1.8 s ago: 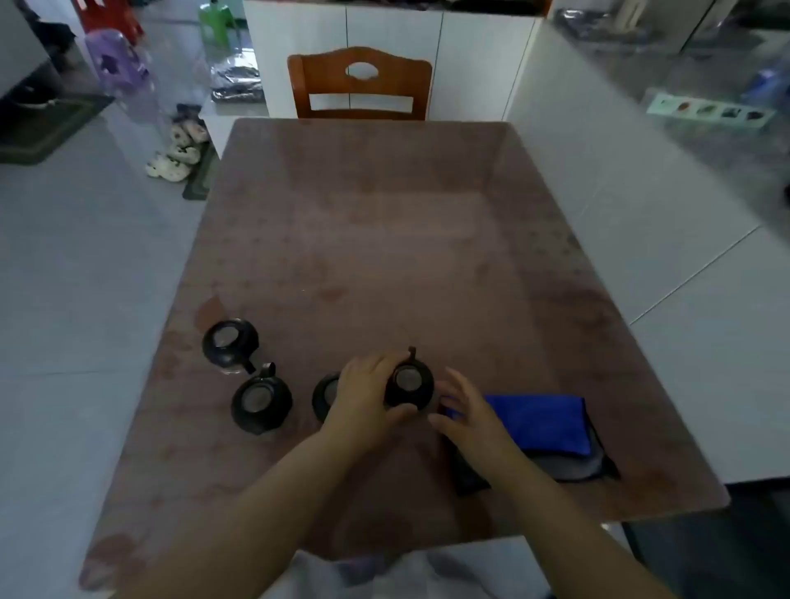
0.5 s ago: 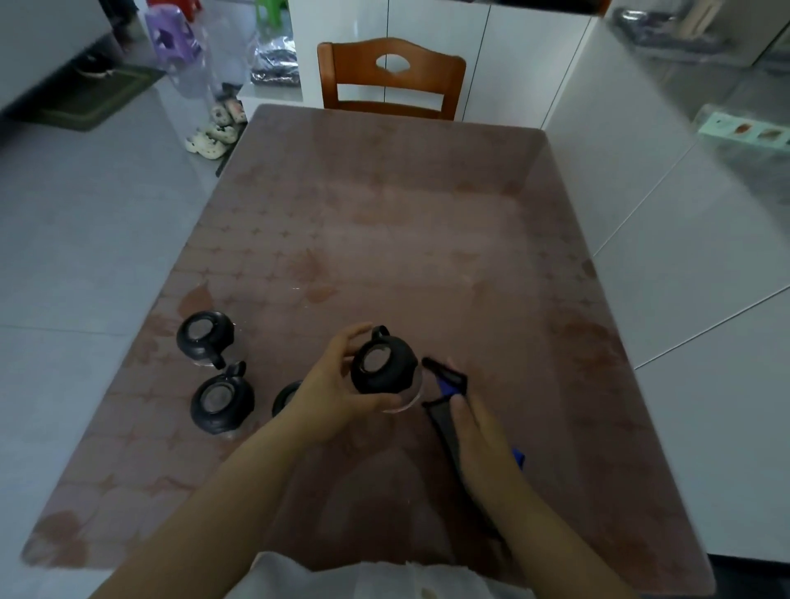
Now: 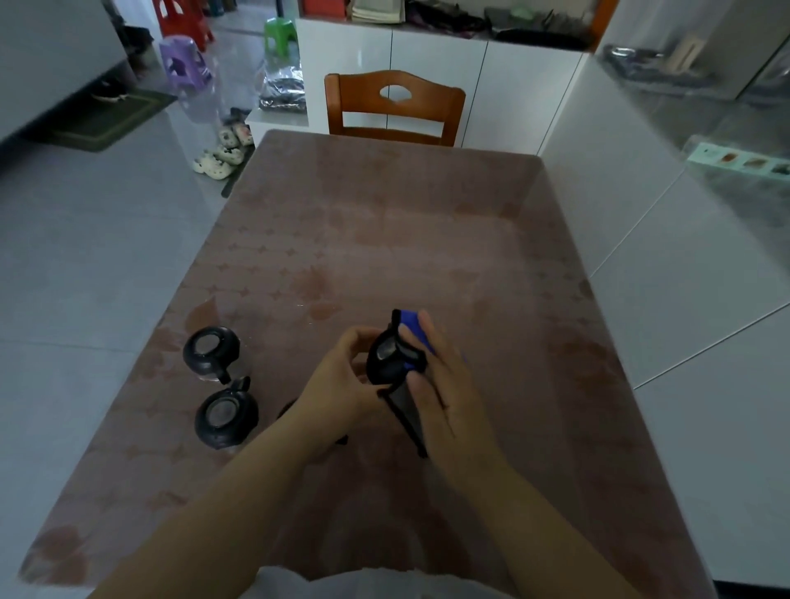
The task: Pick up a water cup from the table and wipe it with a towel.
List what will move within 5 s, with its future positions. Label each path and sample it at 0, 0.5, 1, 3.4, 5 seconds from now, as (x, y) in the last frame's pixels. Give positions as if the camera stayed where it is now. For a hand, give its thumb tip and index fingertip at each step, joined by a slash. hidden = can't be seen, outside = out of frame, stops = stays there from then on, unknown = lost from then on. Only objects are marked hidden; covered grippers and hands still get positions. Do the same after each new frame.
clear cup with black lid: (394, 361) (406, 352) (416, 350) (447, 344) (429, 330)
blue and gray towel: (409, 377) (427, 395) (433, 407) (476, 373) hidden
left hand: (415, 385)/(395, 339) (428, 380)/(410, 327) (435, 388)/(388, 303) (455, 407)/(424, 319) (437, 391)/(409, 337)
right hand: (404, 365)/(395, 323) (427, 343)/(419, 302) (470, 325)/(430, 326) (472, 392)/(475, 329) unknown

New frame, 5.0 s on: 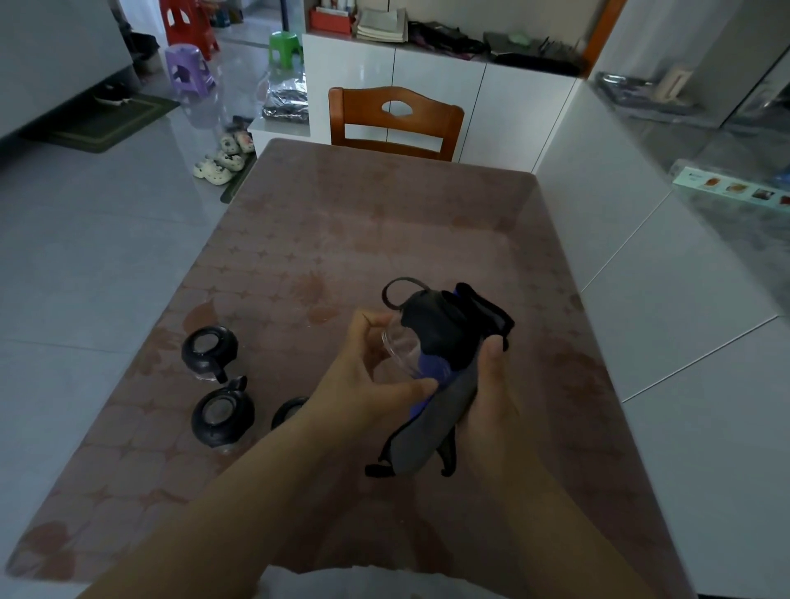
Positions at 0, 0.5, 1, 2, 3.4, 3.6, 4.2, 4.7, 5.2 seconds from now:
clear cup with black lid: (427, 331) (420, 332) (412, 333) (397, 357) (427, 338) (433, 332) (406, 338) (428, 342) (430, 381)
blue and gray towel: hidden hidden (453, 372) (441, 389) (460, 395) (463, 386) (457, 389) (451, 393) (451, 427)

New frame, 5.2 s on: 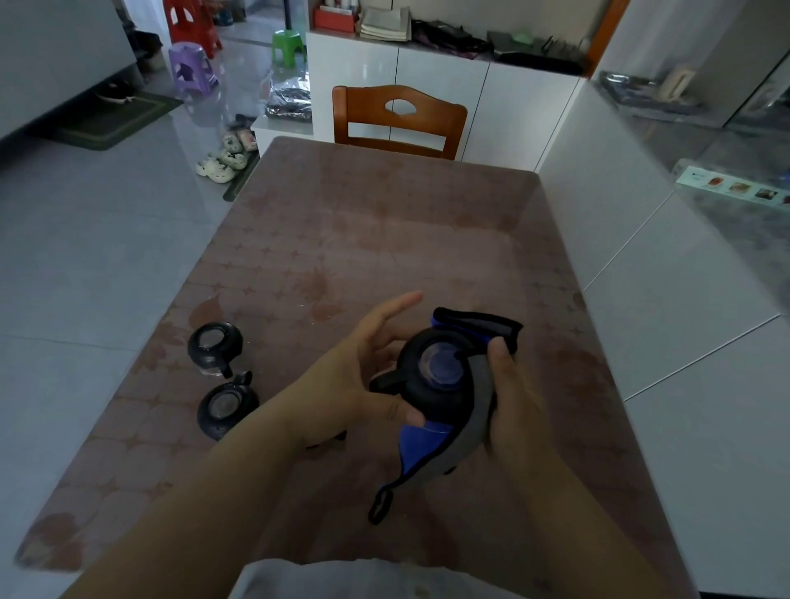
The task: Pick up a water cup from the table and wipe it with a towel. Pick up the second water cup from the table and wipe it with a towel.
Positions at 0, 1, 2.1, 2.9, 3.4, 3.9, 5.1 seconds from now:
clear cup with black lid: (437, 374) (417, 362) (433, 399) (498, 383) (505, 375) (493, 382) (493, 382)
clear cup with black lid: (299, 410) (299, 410) (299, 410) (299, 410) (299, 410) (299, 410) (355, 395)
blue and gray towel: (457, 420) (445, 391) (471, 431) (548, 496) (583, 525) (496, 475) (461, 471)
left hand: (424, 421)/(428, 296) (436, 385)/(413, 291) (440, 443)/(427, 305) (507, 399)/(458, 338) (516, 386)/(462, 351) (358, 412)/(308, 352) (364, 421)/(320, 348)
right hand: (486, 359)/(450, 342) (435, 408)/(434, 322) (497, 364)/(462, 358) unknown

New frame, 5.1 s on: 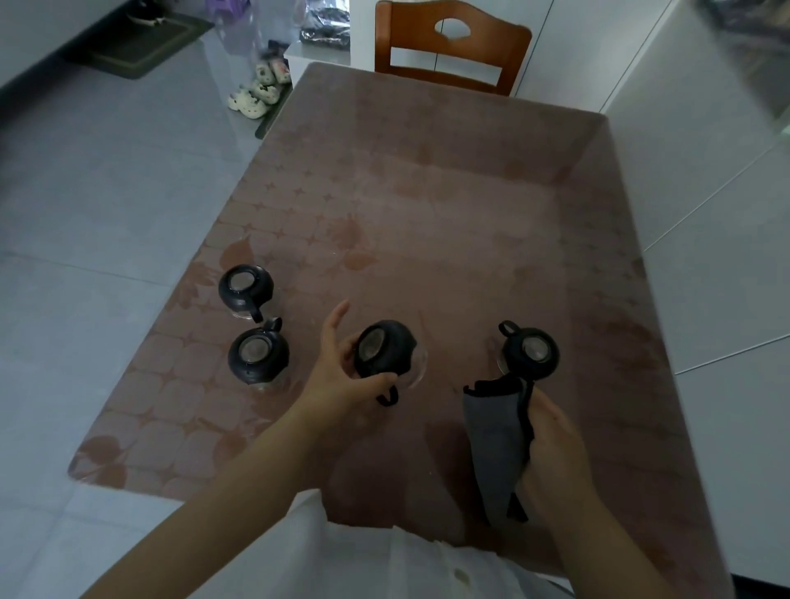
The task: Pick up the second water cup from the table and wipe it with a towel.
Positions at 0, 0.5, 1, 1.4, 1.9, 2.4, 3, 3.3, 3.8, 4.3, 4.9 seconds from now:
clear cup with black lid: (389, 353) (422, 351) (444, 352) (440, 348) (460, 361) (453, 346) (452, 355) (464, 338) (476, 323) (450, 340) (462, 326)
blue and gray towel: (497, 442) (459, 368) (476, 406) (467, 420) (483, 431) (476, 400) (483, 427) (462, 414) (467, 403) (463, 420) (475, 411)
left hand: (397, 380)/(354, 300) (441, 392)/(401, 278) (454, 393)/(411, 273) (451, 386)/(412, 259) (459, 401)/(433, 254) (469, 396)/(454, 314) (441, 395)/(421, 248) (458, 369)/(442, 309) (498, 365)/(460, 301) (454, 392)/(443, 320) (446, 368)/(430, 279)
right hand: (510, 390)/(497, 402) (450, 373)/(441, 326) (499, 367)/(485, 332) (490, 337)/(483, 292) (513, 324)/(474, 309) (501, 362)/(484, 304) (479, 345)/(463, 291) (503, 351)/(503, 285) (497, 345)/(525, 277) (507, 326)/(471, 316) (512, 353)/(502, 306)

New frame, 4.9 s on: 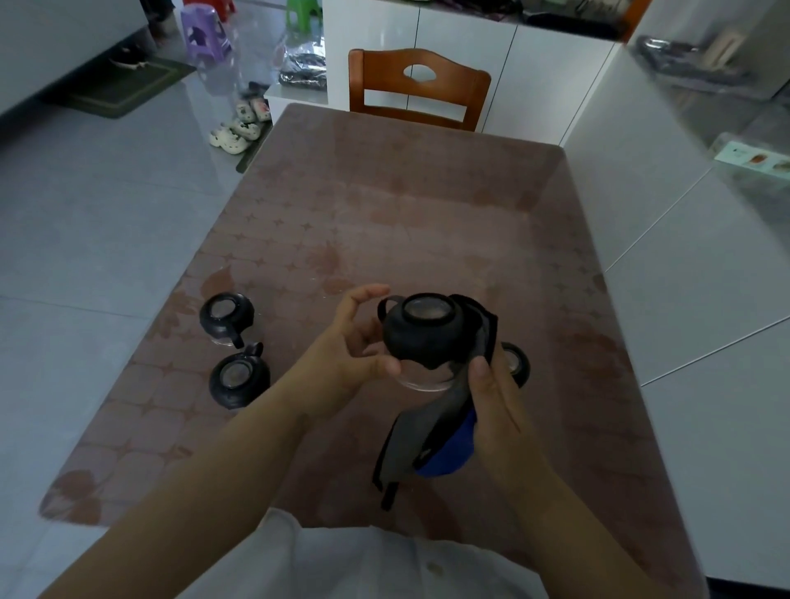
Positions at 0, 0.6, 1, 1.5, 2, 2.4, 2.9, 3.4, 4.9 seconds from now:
clear cup with black lid: (426, 337) (423, 320) (426, 335) (424, 351) (419, 340) (427, 331) (403, 328) (403, 332) (436, 379)
blue and gray towel: (442, 415) (438, 394) (449, 403) (449, 407) (440, 400) (449, 380) (484, 363) (461, 383) (461, 427)
left hand: (411, 375)/(399, 298) (453, 348)/(422, 291) (436, 373)/(421, 304) (438, 390)/(421, 325) (432, 369)/(421, 315) (443, 366)/(426, 316) (430, 369)/(401, 299) (423, 370)/(406, 301) (415, 425)/(427, 282)
right hand: (471, 359)/(463, 318) (448, 357)/(469, 295) (490, 348)/(477, 317) (482, 337)/(460, 313) (459, 350)/(456, 303) (452, 347)/(466, 293) (483, 346)/(473, 302) (481, 347)/(471, 303) (491, 332)/(473, 300)

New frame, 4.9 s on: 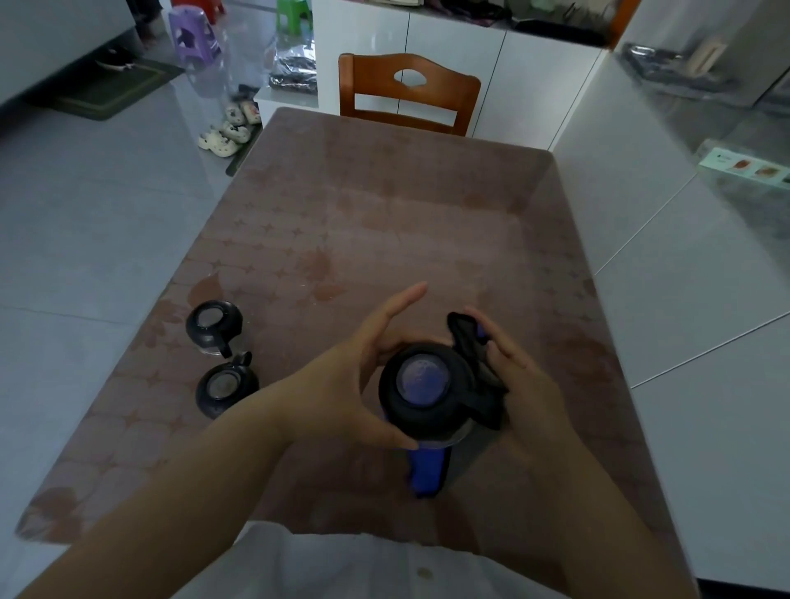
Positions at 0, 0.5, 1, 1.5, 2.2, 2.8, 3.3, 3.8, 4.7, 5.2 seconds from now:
clear cup with black lid: (427, 390) (423, 397) (428, 351) (431, 330) (409, 348) (415, 369) (445, 357) (419, 352) (415, 363) (436, 378)
blue and gray towel: (453, 440) (392, 470) (434, 431) (465, 360) (466, 335) (452, 392) (469, 407) (452, 399) (461, 440) hidden
left hand: (406, 439)/(417, 292) (407, 437)/(412, 289) (425, 402)/(400, 278) (445, 334)/(424, 313) (418, 377)/(422, 315) (419, 409)/(418, 302) (425, 390)/(422, 328) (457, 393)/(426, 321) (425, 407)/(431, 321) (432, 436)/(421, 305)
right hand: (482, 341)/(464, 310) (457, 356)/(436, 327) (473, 354)/(462, 309) (437, 357)/(461, 296) (431, 334)/(426, 280) (436, 357)/(422, 307) (488, 341)/(457, 315) (480, 344)/(459, 284) (489, 361)/(457, 308) unknown

